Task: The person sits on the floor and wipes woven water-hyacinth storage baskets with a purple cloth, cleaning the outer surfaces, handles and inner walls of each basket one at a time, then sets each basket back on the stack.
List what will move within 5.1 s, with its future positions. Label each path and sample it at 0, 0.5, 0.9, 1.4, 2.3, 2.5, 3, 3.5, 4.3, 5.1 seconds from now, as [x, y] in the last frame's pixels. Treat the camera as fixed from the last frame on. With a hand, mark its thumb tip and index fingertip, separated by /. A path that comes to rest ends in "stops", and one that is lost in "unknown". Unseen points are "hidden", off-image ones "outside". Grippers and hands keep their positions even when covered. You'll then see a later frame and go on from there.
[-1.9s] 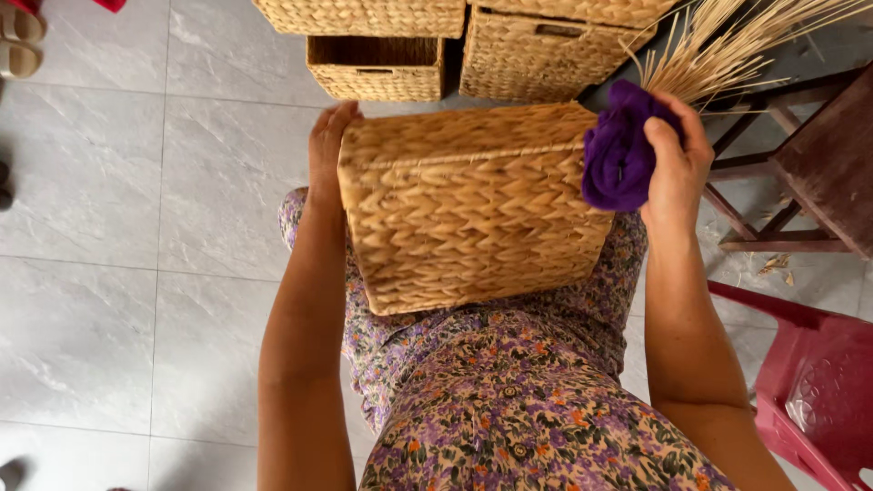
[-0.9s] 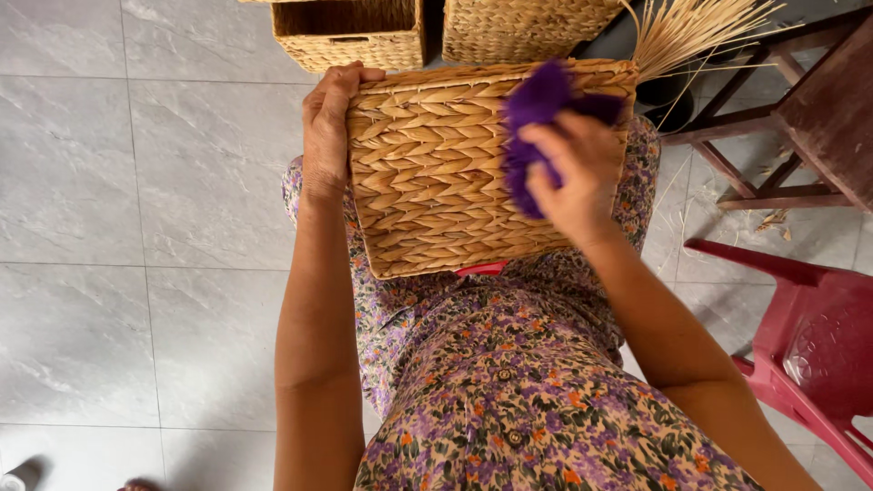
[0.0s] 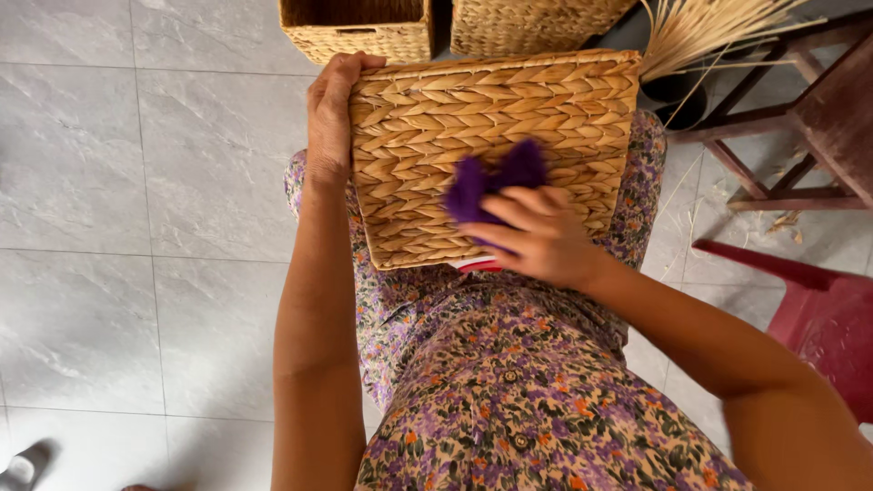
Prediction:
purple cloth: [491, 184] [455, 195] [499, 195] [645, 139] [478, 142] [599, 112] [416, 132] [611, 85] [411, 114] [454, 141]
left hand: [353, 62]/[378, 69] [359, 50]/[391, 55] [350, 61]/[379, 63] [344, 58]/[372, 64] [342, 62]/[371, 66] [344, 59]/[373, 64] [333, 59]/[365, 61] [344, 66]/[374, 65] [335, 61]/[366, 61] [346, 60]/[374, 60]
right hand: [491, 251]/[472, 228] [438, 247]/[414, 239] [488, 243]/[467, 229] [652, 142]/[689, 87] [460, 179]/[445, 157] [581, 138]/[589, 105] [381, 181]/[357, 153] [613, 76]/[632, 35] [390, 182]/[368, 153] [419, 192]/[410, 172]

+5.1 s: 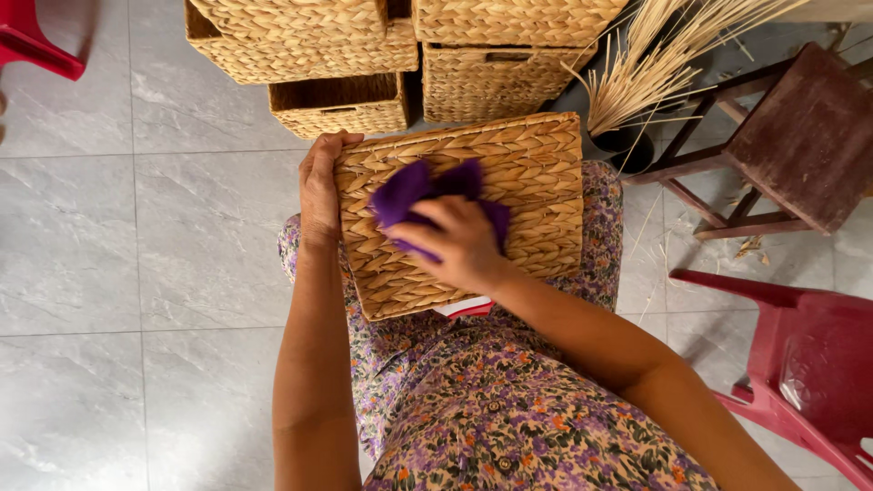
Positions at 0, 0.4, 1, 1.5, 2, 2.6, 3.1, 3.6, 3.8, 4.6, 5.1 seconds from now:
rectangular woven basket: [462, 213] [461, 213] [463, 212] [464, 212] [466, 213] [461, 222] [446, 228] [451, 222] [438, 215] [457, 189] [458, 199]
purple cloth: [431, 202] [440, 202] [467, 214] [472, 249] [441, 210] [574, 153] [597, 183] [646, 207] [643, 228] [699, 245] [423, 252]
left hand: [331, 141]/[356, 139] [328, 145]/[353, 145] [332, 141]/[357, 143] [330, 149]/[355, 147] [331, 143]/[356, 144] [324, 154]/[351, 151] [270, 214]/[275, 179] [271, 219]/[311, 206] [230, 223]/[286, 220] [349, 259]/[324, 200] [353, 282]/[340, 229]
right hand: [403, 249]/[394, 232] [429, 260]/[421, 236] [452, 265]/[443, 246] [473, 299]/[458, 281] [413, 250]/[406, 226] [564, 135]/[586, 111] [625, 144]/[609, 123] [684, 191]/[657, 170] [684, 214]/[654, 183] [792, 238]/[748, 184] [413, 250]/[404, 226]

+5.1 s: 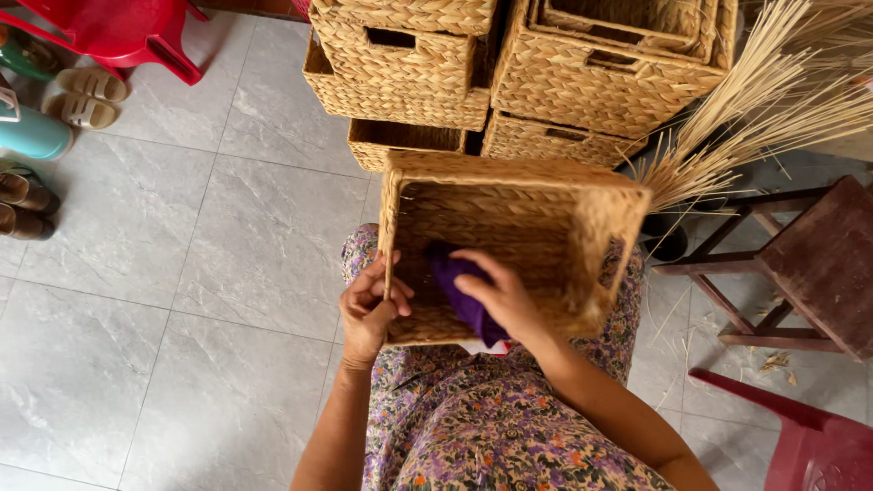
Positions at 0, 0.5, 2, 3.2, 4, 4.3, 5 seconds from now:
rectangular woven basket: [507, 248] [521, 262] [498, 263] [511, 268] stops
purple cloth: [464, 291] [542, 303] [448, 313] [536, 309] [535, 312] [478, 307] [523, 309]
left hand: [395, 304]/[395, 253] [406, 310]/[409, 261] [395, 286]/[397, 268] [411, 283]/[414, 269] stops
right hand: [456, 287]/[450, 263] [531, 312]/[526, 293] [416, 321]/[404, 300] [517, 312]/[517, 295] [524, 314]/[525, 300] [461, 316]/[456, 301] [509, 317]/[506, 303]

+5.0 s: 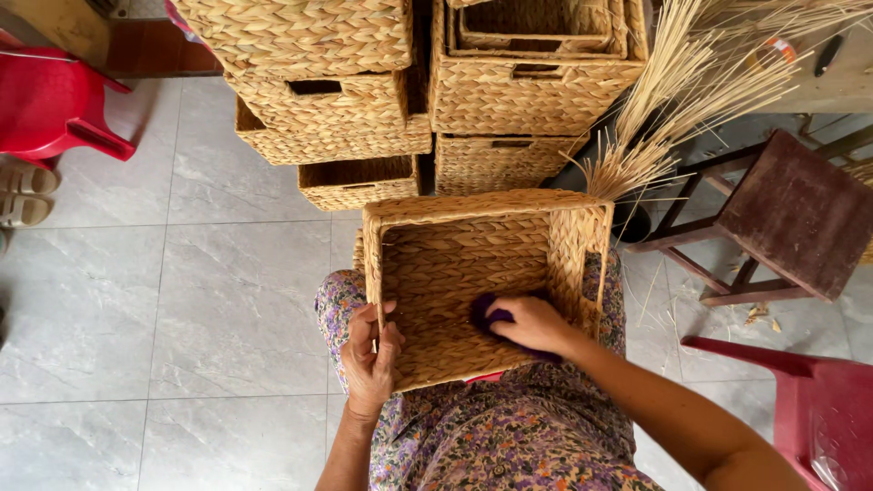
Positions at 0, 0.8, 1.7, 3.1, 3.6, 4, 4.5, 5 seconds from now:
rectangular woven basket: [487, 286] [486, 283] [485, 280] [476, 278] [473, 277] [496, 282] [494, 278] [507, 281]
purple cloth: [505, 319] [512, 317] [492, 296] [516, 250] [421, 266] [523, 266] [450, 293] [482, 257]
right hand: [493, 330]/[488, 317] [500, 322]/[495, 308] [483, 290]/[475, 272] [517, 243]/[517, 210] [412, 302]/[389, 270] [527, 281]/[524, 255] [455, 322]/[436, 303] [460, 290]/[454, 263]

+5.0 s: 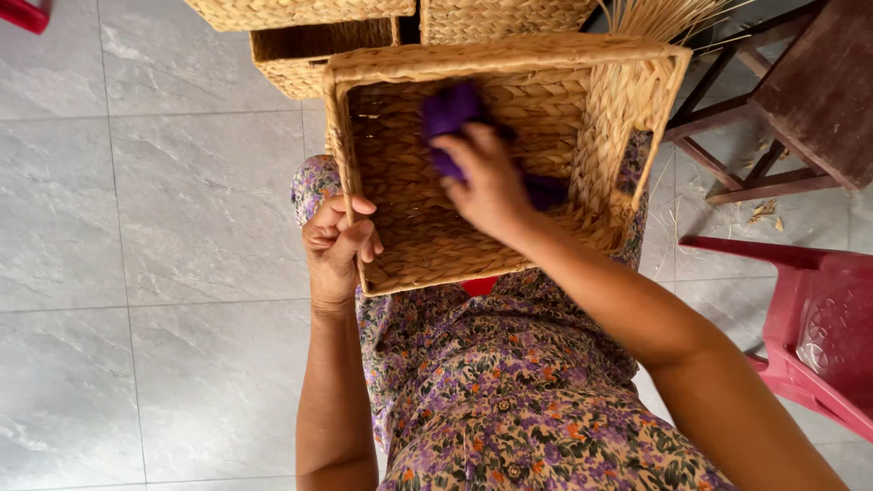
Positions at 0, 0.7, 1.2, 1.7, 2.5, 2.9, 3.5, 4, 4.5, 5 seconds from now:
purple cloth: [471, 136] [508, 127] [486, 134] [407, 183] [468, 142] [458, 136] [424, 138] [527, 146] [429, 204] [523, 141]
left hand: [363, 220]/[365, 207] [368, 215]/[370, 200] [370, 216]/[372, 200] [371, 216]/[374, 200] [371, 215]/[374, 198] [365, 220]/[367, 202] [366, 215]/[367, 195] [375, 223]/[378, 202] [366, 224]/[369, 206] [369, 205]/[373, 185]
right hand: [444, 178]/[437, 142] [494, 136]/[490, 88] [503, 122]/[489, 82] [414, 214]/[393, 176] [464, 175]/[458, 126] [472, 148]/[441, 101] [410, 173]/[379, 127] [548, 147]/[540, 103] [412, 237]/[381, 223] [533, 161]/[522, 155]

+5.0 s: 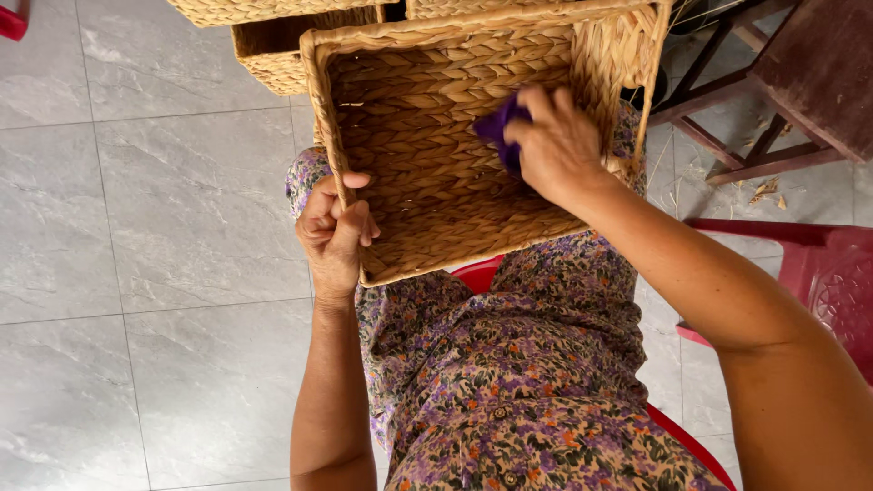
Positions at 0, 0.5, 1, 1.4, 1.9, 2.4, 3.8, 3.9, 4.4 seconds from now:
rectangular woven basket: [482, 136] [476, 146] [480, 140] [476, 145] [477, 129] [421, 133] [442, 143] [441, 138] [442, 147]
purple cloth: [516, 128] [544, 131] [536, 135] [544, 125] [507, 193] [481, 169] [546, 194] [544, 195] [561, 203]
left hand: [358, 202]/[360, 181] [352, 209]/[354, 182] [353, 205]/[354, 181] [349, 209]/[351, 182] [356, 202]/[329, 150] [362, 126]/[387, 37] [313, 230]/[300, 177] [290, 217]/[278, 165] [292, 172]/[272, 120]
right hand: [526, 149]/[515, 143] [549, 175]/[557, 126] [555, 153]/[560, 125] [564, 152]/[565, 142] [527, 209]/[535, 196] [511, 191]/[513, 166] [578, 174]/[592, 146] [577, 174]/[591, 151] [566, 195]/[574, 169]

